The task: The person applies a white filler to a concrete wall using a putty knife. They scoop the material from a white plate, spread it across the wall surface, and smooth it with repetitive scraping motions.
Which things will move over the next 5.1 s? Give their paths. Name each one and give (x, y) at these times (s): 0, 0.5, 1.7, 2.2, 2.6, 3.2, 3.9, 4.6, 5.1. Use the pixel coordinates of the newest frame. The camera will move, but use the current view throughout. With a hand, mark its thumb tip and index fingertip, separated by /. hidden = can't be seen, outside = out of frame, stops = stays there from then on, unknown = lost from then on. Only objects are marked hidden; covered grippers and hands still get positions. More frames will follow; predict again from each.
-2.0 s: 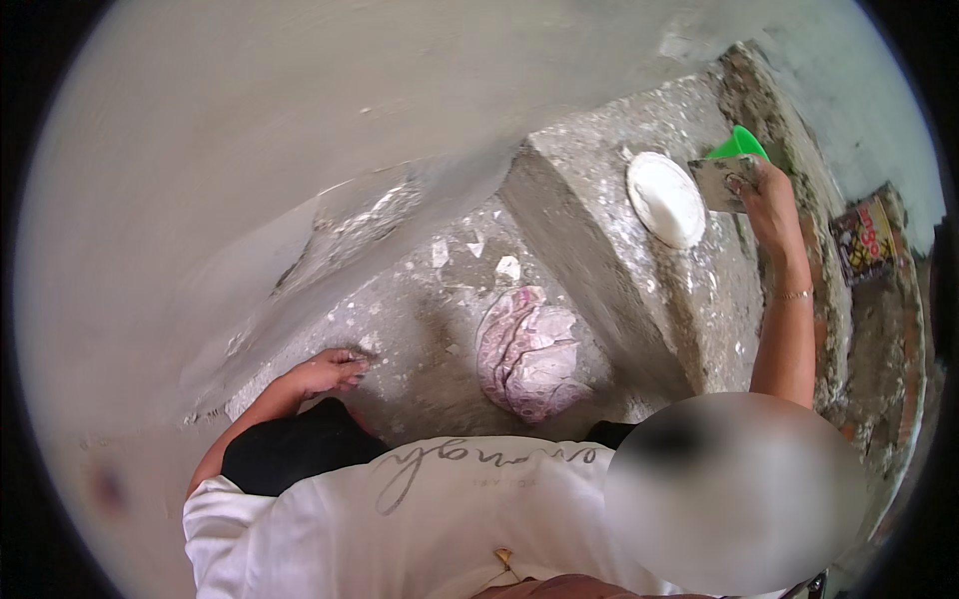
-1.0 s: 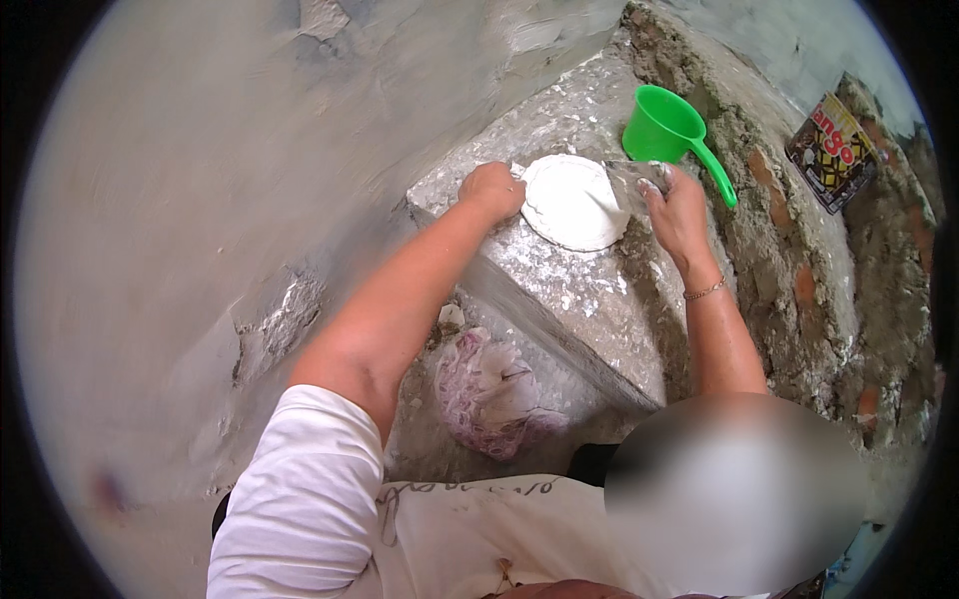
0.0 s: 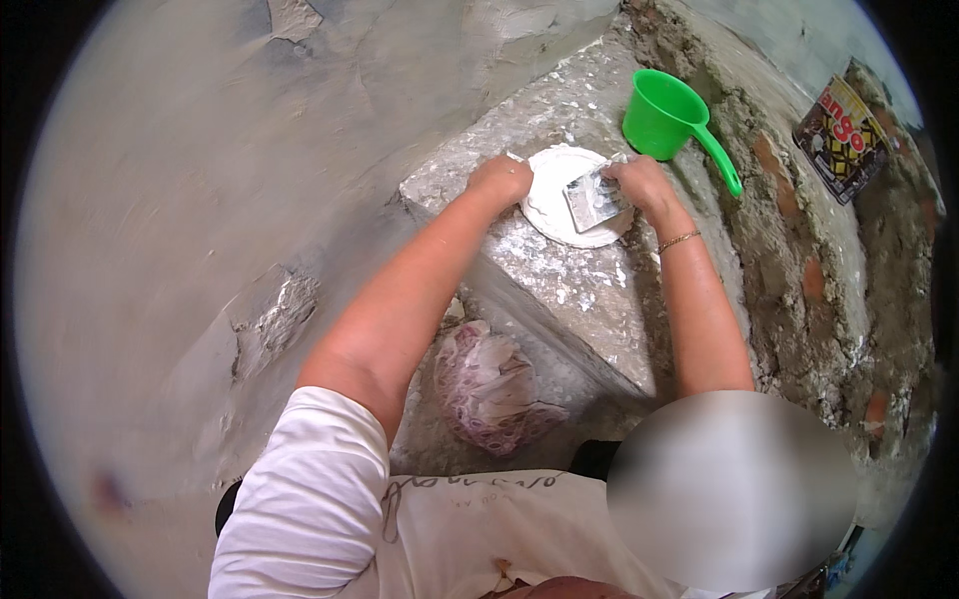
white plate of filler: (572, 196) (554, 218) (527, 256) (482, 285) (460, 345) (478, 340) (446, 371) (442, 376) (441, 353)
flat metal putty knife: (593, 198) (586, 205) (557, 218) (565, 155) (596, 161) (578, 158) (617, 171) (538, 207) (540, 196)
left hand: (524, 165)/(509, 176) (502, 190)/(488, 202) (501, 294)/(509, 287) (422, 298)/(434, 290) (411, 341)/(423, 335) (432, 344)/(442, 340) (401, 351)/(413, 350) (394, 354)/(407, 351) (384, 333)/(404, 325)
right hand: (605, 172)/(613, 178) (599, 180)/(610, 190) (575, 216)/(574, 206) (576, 152)/(576, 146) (588, 153)/(602, 154) (582, 160)/(584, 156) (608, 181)/(611, 179) (545, 221)/(549, 217) (544, 175)/(542, 166)

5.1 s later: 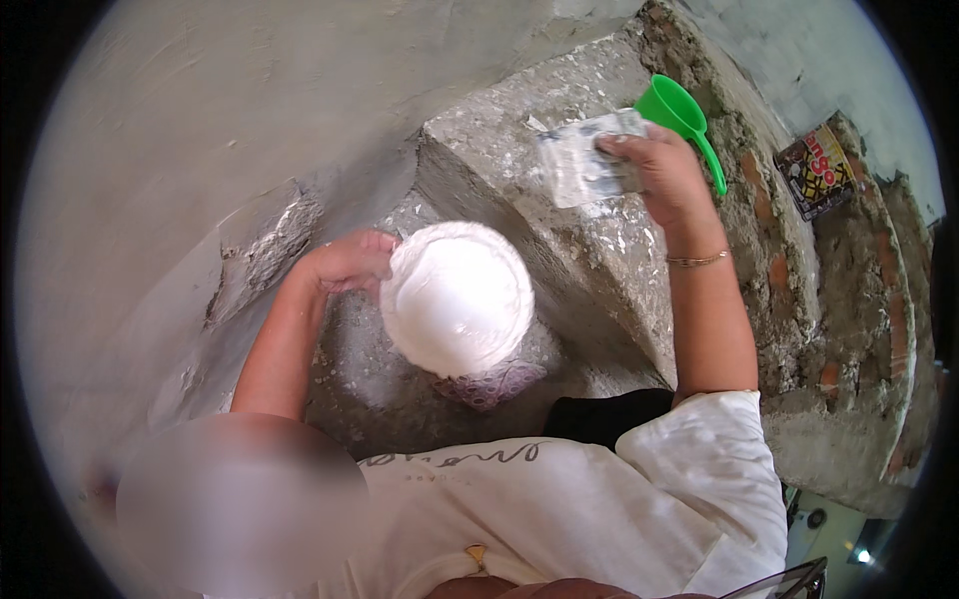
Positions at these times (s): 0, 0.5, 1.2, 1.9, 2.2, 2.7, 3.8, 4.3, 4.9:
white plate of filler: (457, 298) (530, 222) (540, 211) (534, 210) (530, 203) (533, 204) (529, 196) (533, 202) (545, 201)
flat metal putty knife: (593, 159) (597, 170) (564, 162) (527, 179) (529, 160) (525, 157) (553, 190) (562, 233) (587, 157)
left hand: (390, 275)/(410, 268) (484, 235)/(491, 229) (499, 229)/(506, 220) (493, 220)/(504, 213) (491, 212)/(501, 208) (487, 206)/(500, 200) (475, 194)/(482, 194) (476, 191)/(478, 193) (499, 192)/(499, 191)
right hand: (605, 142)/(599, 134) (607, 178)/(608, 169) (570, 171)/(570, 170) (531, 178)/(536, 170) (531, 160)/(536, 156) (534, 170)/(527, 159) (570, 197)/(560, 191) (584, 230)/(571, 222) (590, 171)/(595, 165)

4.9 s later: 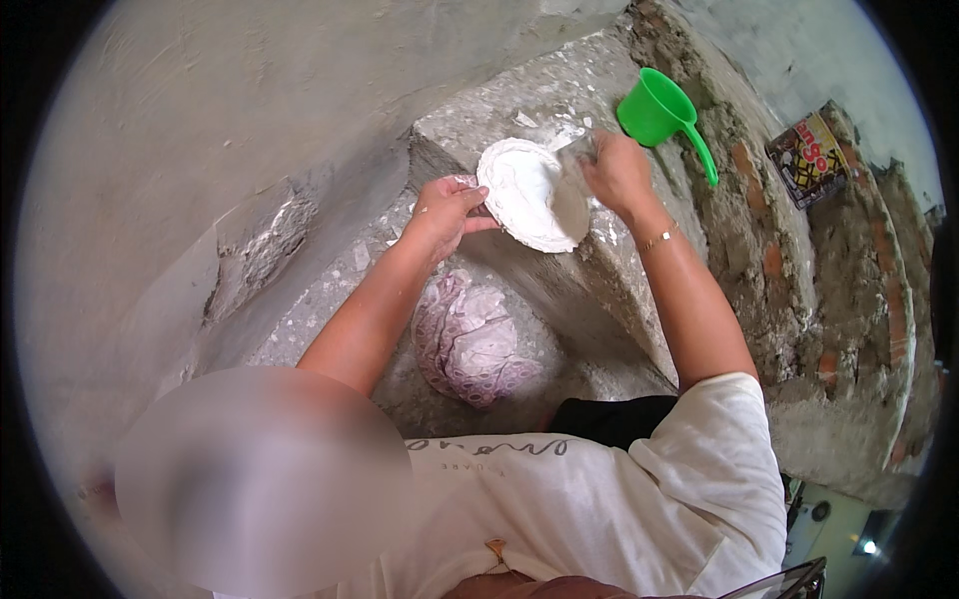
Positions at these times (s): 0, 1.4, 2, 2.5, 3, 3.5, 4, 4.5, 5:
flat metal putty knife: (574, 151) (564, 129) (330, 259) (319, 264) (233, 304) (295, 246) (269, 318) (266, 237) (270, 259)
left hand: (487, 188)/(488, 187) (498, 217)/(493, 219) (281, 396)/(282, 388) (312, 385)/(315, 392) (307, 376)/(317, 380) (291, 371)/(298, 365) (291, 375)/(298, 373) (295, 372)/(302, 370) (297, 366)/(304, 364)
right hand: (577, 164)/(582, 159) (581, 120)/(567, 112) (341, 243)/(338, 243) (322, 262)/(334, 235) (229, 319)/(232, 288) (297, 289)/(300, 250) (294, 326)/(283, 314) (290, 237)/(274, 235) (290, 255)/(275, 252)

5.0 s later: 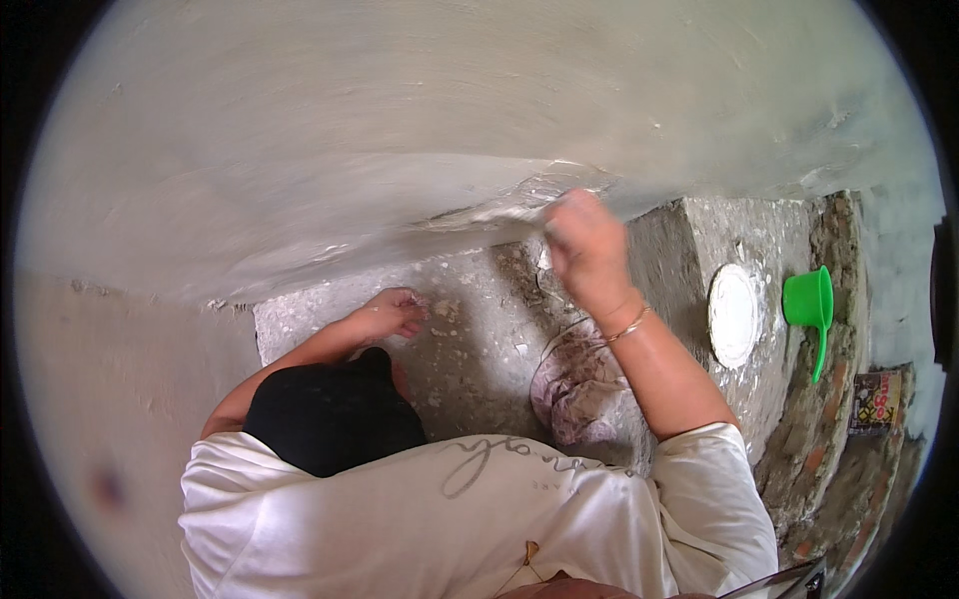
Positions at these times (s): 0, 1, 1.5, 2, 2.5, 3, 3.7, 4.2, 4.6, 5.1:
flat metal putty knife: (539, 223) (515, 257) (565, 233) (585, 214) (620, 203) (517, 250) (602, 211) (596, 217) (609, 203) (584, 220)
right hand: (558, 235)/(558, 224) (542, 265)/(546, 254) (569, 244)/(568, 224) (597, 225)/(599, 212) (637, 209)/(648, 205) (518, 284)/(518, 277) (615, 224)/(618, 214) (601, 232)/(603, 225) (613, 213)/(614, 206) (591, 220)/(604, 215)

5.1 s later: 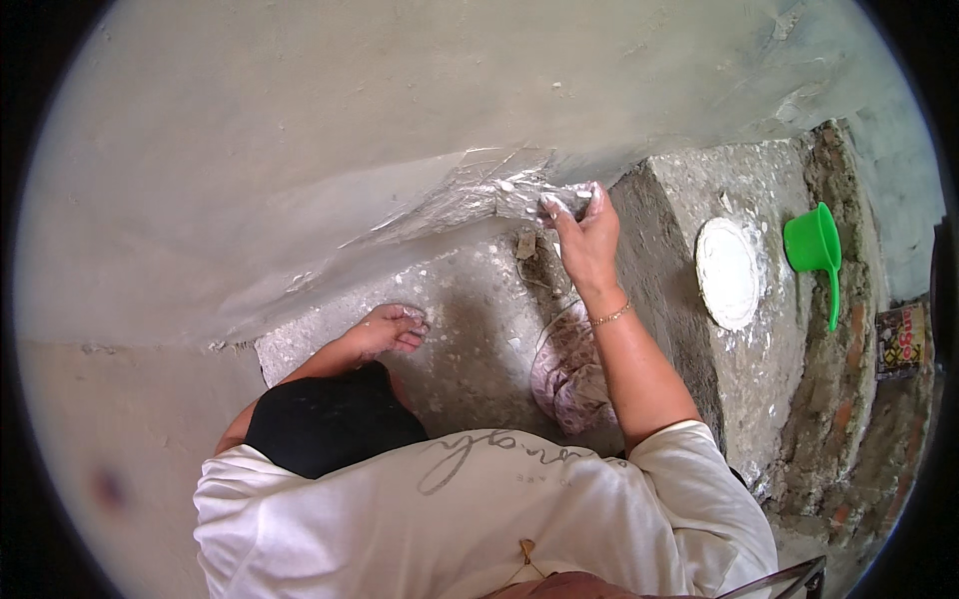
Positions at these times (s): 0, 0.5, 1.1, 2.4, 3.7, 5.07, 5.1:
flat metal putty knife: (545, 202) (580, 194) (580, 187) (546, 205) (570, 200) stops
right hand: (552, 201)/(566, 193) (572, 200)/(583, 195) (587, 184)/(603, 174) (544, 207)/(561, 205) (564, 202)/(587, 196) (559, 196)/(585, 185) (554, 197)/(584, 186)

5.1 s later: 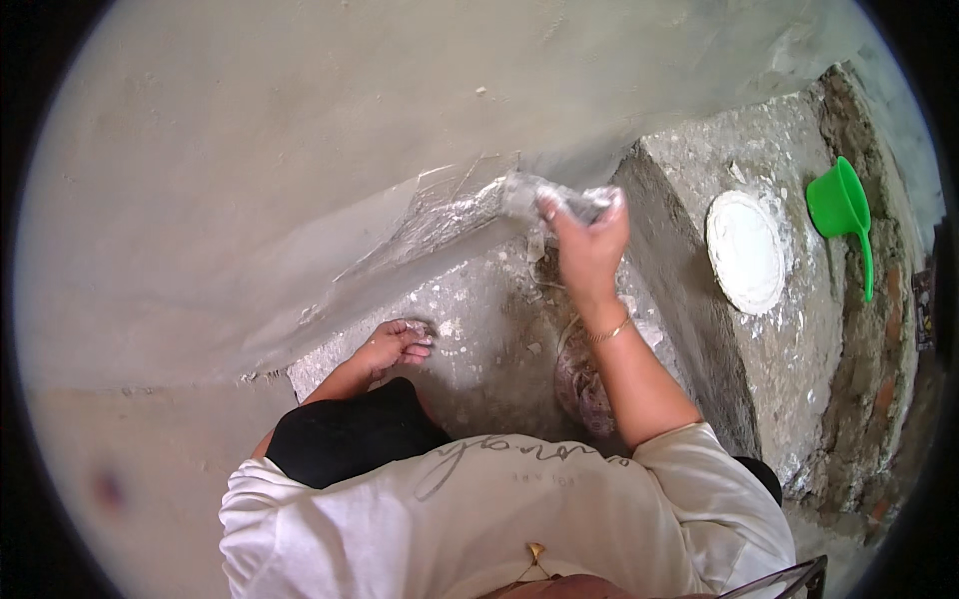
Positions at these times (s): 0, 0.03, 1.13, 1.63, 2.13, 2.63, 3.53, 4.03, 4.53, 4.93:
flat metal putty knife: (554, 201) (560, 196) (565, 192) (493, 217) (511, 233) (488, 247) (479, 279) (482, 257) (502, 251) (515, 249)
right hand: (541, 200)/(572, 183) (536, 202)/(569, 184) (574, 198)/(593, 181) (502, 256)/(500, 251) (515, 279)/(512, 268) (493, 304)/(487, 289) (485, 326)/(491, 319) (491, 301)/(492, 297) (513, 305)/(509, 290) (528, 281)/(524, 277)

